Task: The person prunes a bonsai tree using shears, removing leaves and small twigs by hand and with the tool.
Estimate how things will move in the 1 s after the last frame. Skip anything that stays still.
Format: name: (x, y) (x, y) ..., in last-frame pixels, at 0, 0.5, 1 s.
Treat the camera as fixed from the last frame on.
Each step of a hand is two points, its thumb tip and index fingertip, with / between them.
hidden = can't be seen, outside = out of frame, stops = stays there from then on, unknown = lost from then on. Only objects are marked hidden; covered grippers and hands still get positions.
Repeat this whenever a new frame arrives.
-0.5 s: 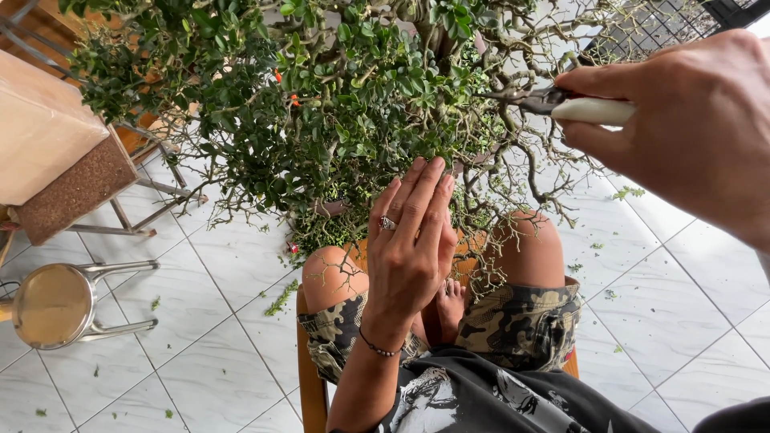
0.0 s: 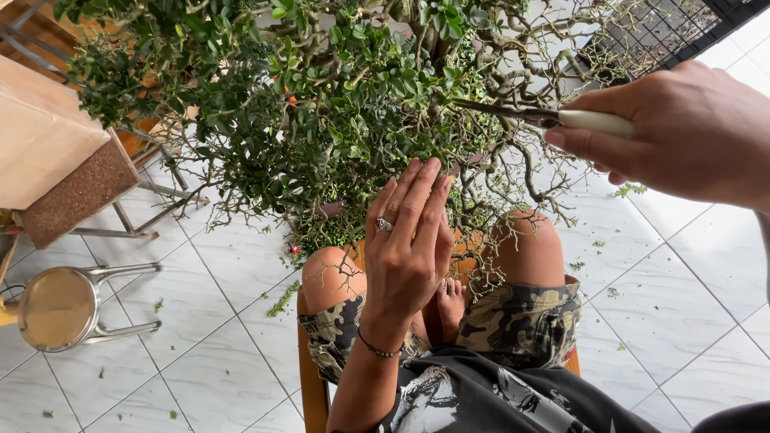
white-handled pruning shears: (550, 118) (534, 116) (539, 133)
right hand: (544, 135)/(567, 155) (531, 134)/(557, 152) (544, 152)/(580, 176)

